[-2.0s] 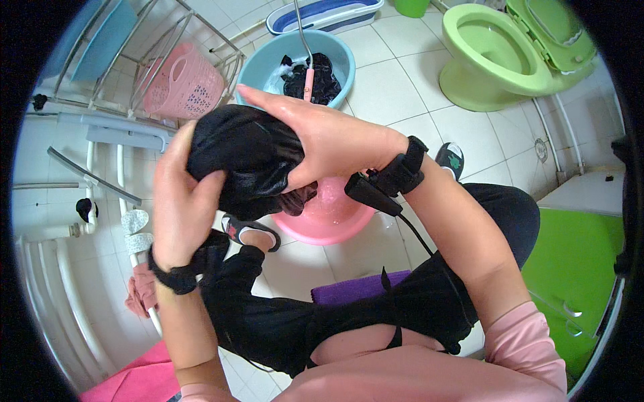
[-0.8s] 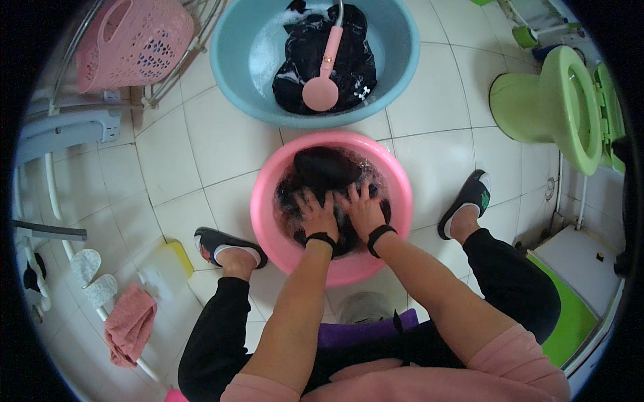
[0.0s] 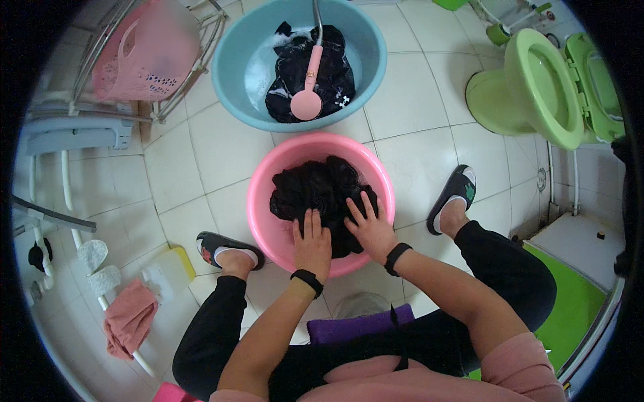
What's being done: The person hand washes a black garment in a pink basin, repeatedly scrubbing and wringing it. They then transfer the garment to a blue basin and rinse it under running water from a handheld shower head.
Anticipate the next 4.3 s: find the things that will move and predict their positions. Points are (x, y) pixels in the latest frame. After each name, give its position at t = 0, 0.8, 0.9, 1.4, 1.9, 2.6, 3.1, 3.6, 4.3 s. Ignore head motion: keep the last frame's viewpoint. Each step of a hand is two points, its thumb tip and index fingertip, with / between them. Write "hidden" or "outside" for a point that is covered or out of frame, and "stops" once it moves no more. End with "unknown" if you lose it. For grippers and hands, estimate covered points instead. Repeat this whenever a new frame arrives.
black garment with lettering: (321, 196) (318, 194) (318, 191) (304, 205) (307, 260) (307, 320) (272, 267) (290, 229) (291, 230)
left hand: (325, 250)/(324, 220) (316, 222)/(323, 200) (316, 223)/(321, 197) (327, 245)/(319, 193) (300, 256)/(268, 203) (259, 349)/(166, 219) (237, 259)/(192, 176) (235, 233)/(214, 161) (272, 186)/(274, 168)
right hand: (357, 232)/(346, 220) (344, 213)/(343, 206) (345, 215)/(345, 207) (343, 223)/(331, 212) (315, 255)/(305, 214) (323, 324)/(305, 242) (283, 320)/(290, 184) (285, 257)/(274, 226) (285, 262)/(278, 222)

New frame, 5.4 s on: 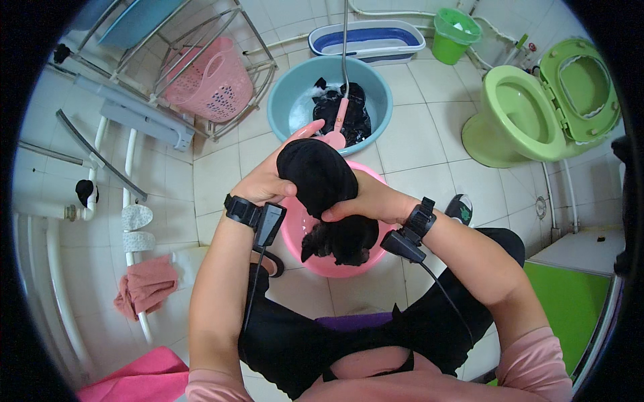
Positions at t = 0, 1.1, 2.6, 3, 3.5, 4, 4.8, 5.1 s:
black garment with lettering: (324, 196) (330, 157) (344, 159) (328, 166) (321, 168) (313, 146) (363, 142) (367, 147)
left hand: (300, 193)/(322, 128) (352, 161)/(331, 146) (353, 216)/(332, 173) (343, 228)/(332, 186) (337, 224)/(334, 181) (336, 184)/(320, 147) (352, 217)/(316, 164) (365, 198)/(316, 165)
right hand: (325, 217)/(317, 195) (319, 200)/(336, 167) (332, 171)/(331, 159) (323, 190)/(319, 171) (318, 187)/(312, 152) (310, 218)/(313, 182) (339, 165)/(343, 150) (332, 156)/(335, 148)

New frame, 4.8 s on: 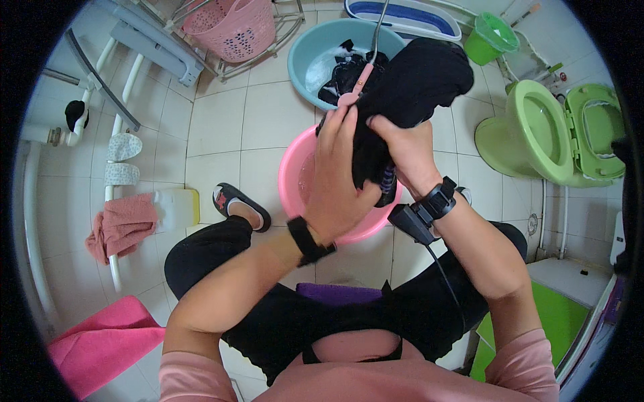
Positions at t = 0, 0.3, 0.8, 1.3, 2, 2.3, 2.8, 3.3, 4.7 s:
black garment with lettering: (402, 100) (403, 108) (393, 106) (391, 123) (389, 134) (387, 132) (372, 129) (373, 149) (335, 190)
left hand: (372, 176)/(350, 108) (385, 162)/(345, 112) (383, 146)/(359, 98) (376, 176)/(380, 131) (391, 180)/(358, 121) (374, 158)/(363, 106) (352, 182)/(355, 137) (339, 178)/(334, 127) (328, 210)/(333, 183)
right hand: (369, 118)/(375, 105) (366, 106)/(368, 100) (366, 120)/(371, 110) (373, 140)/(368, 117) (397, 107)/(386, 111) (386, 112)/(375, 120) (359, 136)/(360, 117) (385, 135)/(378, 128) (338, 212)/(347, 187)

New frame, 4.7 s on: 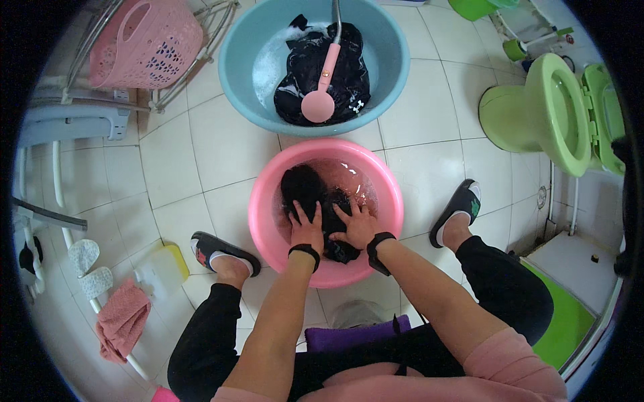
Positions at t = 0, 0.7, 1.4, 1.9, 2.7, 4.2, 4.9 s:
black garment with lettering: (322, 211) (320, 217) (329, 214) (328, 214) (324, 206) (314, 54) (314, 54)
pink basin: (326, 212) (326, 212) (326, 212) (326, 212) (326, 212) (275, 206) (220, 174)
blue basin: (314, 62) (314, 62) (314, 62) (314, 62) (314, 62) (314, 57) (364, 118)
left hand: (319, 233)/(317, 202) (302, 200)/(277, 187) (325, 236)/(322, 191) (317, 224)/(325, 193) (343, 236)/(342, 201) (295, 260)/(297, 253) (213, 223)/(220, 227)
right hand: (331, 239)/(335, 204) (329, 231)/(335, 218) (363, 244)/(369, 207) (355, 222)/(343, 196) (390, 219)/(394, 210) (367, 108)/(367, 113) (413, 178)/(436, 157)

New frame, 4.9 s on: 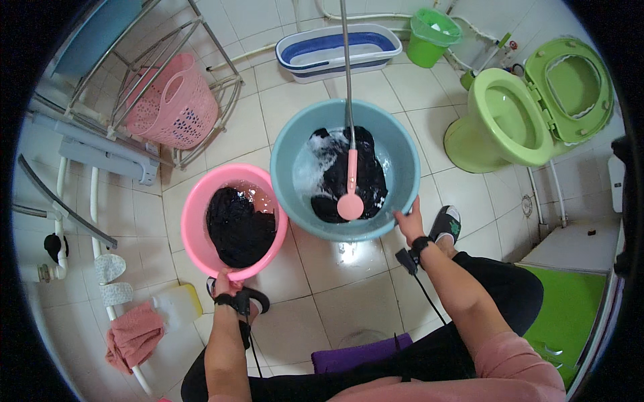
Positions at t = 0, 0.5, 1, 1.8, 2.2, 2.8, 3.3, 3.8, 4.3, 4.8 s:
pink basin: (234, 222) (247, 186) (263, 157) (304, 113) stops
blue basin: (345, 169) (364, 204) (364, 200) (364, 200) (364, 200) (361, 203) (362, 206) (369, 208) (360, 209) (327, 236)
pink handheld shower head: (351, 191) (351, 191) (347, 186) (327, 97) (307, 85) (310, 117) (311, 107) (325, 110) stops
left hand: (227, 267)/(233, 271) (236, 231)/(237, 232) (240, 200)/(242, 201) (301, 156)/(299, 168) (303, 196)/(302, 193) (307, 198)/(307, 196) (306, 198)/(307, 194) (303, 193)/(297, 195) (305, 242)/(302, 246) (268, 270)/(266, 279)
right hand: (394, 213)/(411, 192) (421, 246)/(442, 218) (362, 216)/(370, 212) (373, 131)/(372, 128) (326, 97)/(328, 93) (324, 119)/(317, 108) (331, 119)/(318, 111) (344, 147)/(336, 125) (457, 211)/(463, 184) (376, 241)/(376, 223)

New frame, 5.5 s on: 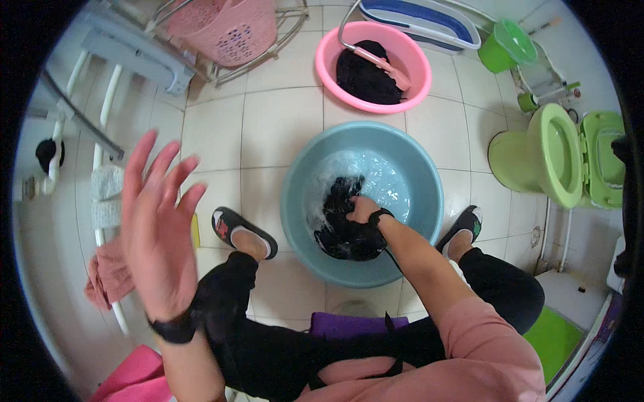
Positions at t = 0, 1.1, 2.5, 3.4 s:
black garment with white logo: (348, 223) (345, 210) stops
pink perforated laundry basket: (226, 28) (226, 28) (247, 117) (207, 181)
small blue garment: hidden hidden (256, 138) (233, 187)
left hand: (153, 169)/(157, 130) (210, 122)/(203, 102) (221, 206)/(214, 213) (231, 184)/(227, 182)
right hand: (347, 218)/(349, 194) (372, 235)/(373, 225) (416, 257)/(403, 228) (416, 256)/(406, 226)

